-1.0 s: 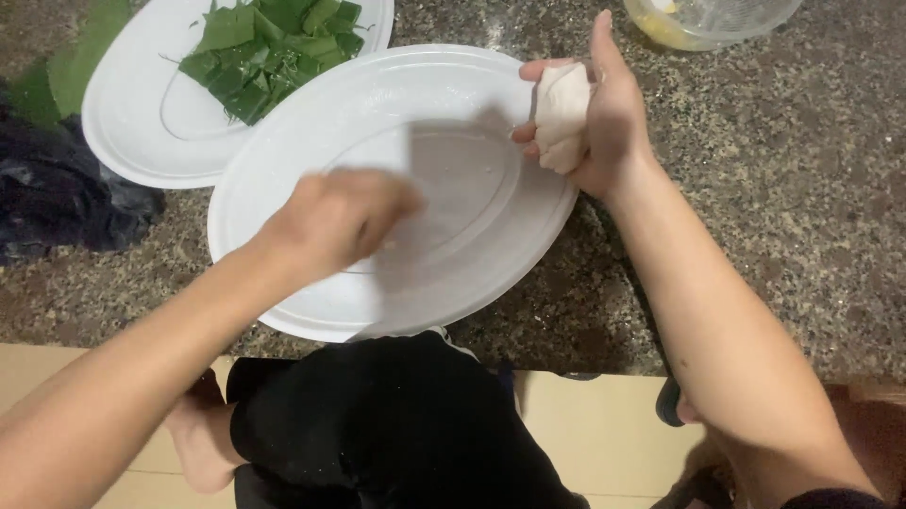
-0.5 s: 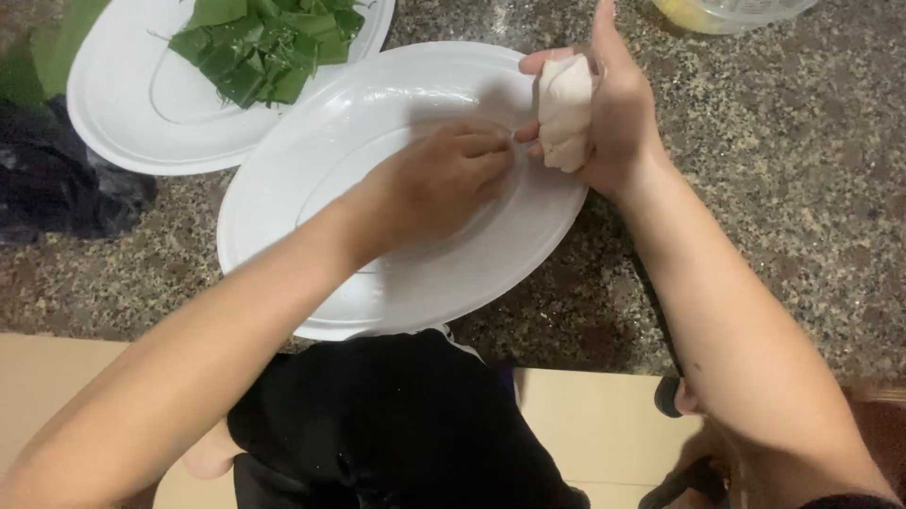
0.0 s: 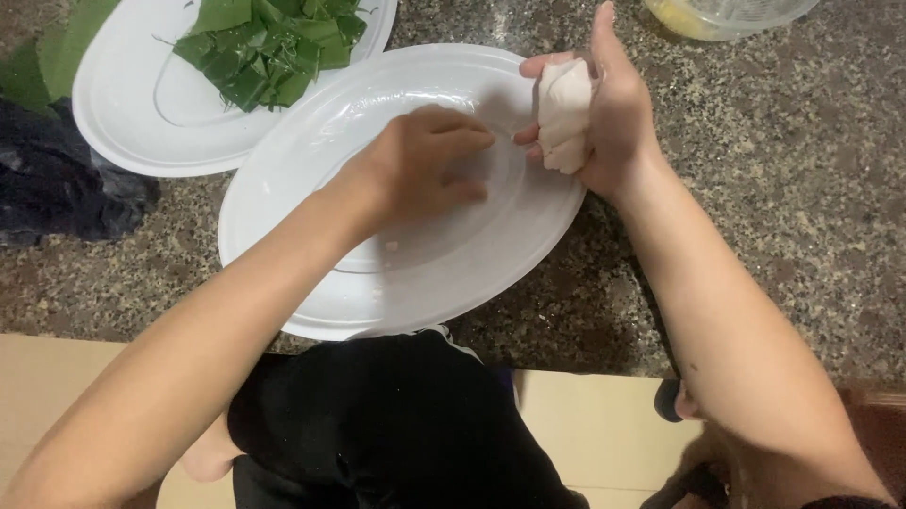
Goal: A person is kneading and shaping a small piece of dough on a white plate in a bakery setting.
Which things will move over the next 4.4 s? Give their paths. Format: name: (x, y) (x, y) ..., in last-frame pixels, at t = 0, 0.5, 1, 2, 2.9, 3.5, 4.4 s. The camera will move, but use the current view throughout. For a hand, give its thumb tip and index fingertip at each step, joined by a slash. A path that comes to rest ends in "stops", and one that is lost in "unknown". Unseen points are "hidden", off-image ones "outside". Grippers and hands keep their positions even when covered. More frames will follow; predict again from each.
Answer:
small piece of white dough: (563, 115) (563, 115) (559, 118) (549, 126) (534, 124) (554, 121) (576, 102)
left hand: (479, 190)/(489, 143) (422, 258)/(443, 249) (363, 315)/(384, 291) (247, 329)/(297, 322) (507, 108)/(532, 108) (574, 236)/(574, 111) (540, 127)/(621, 44)
right hand: (610, 8)/(525, 77) (601, 22)/(525, 77) (596, 20)/(520, 79) (581, 28)/(516, 91) (610, 14)/(508, 77) (575, 44)/(529, 87) (589, 40)/(594, 66)

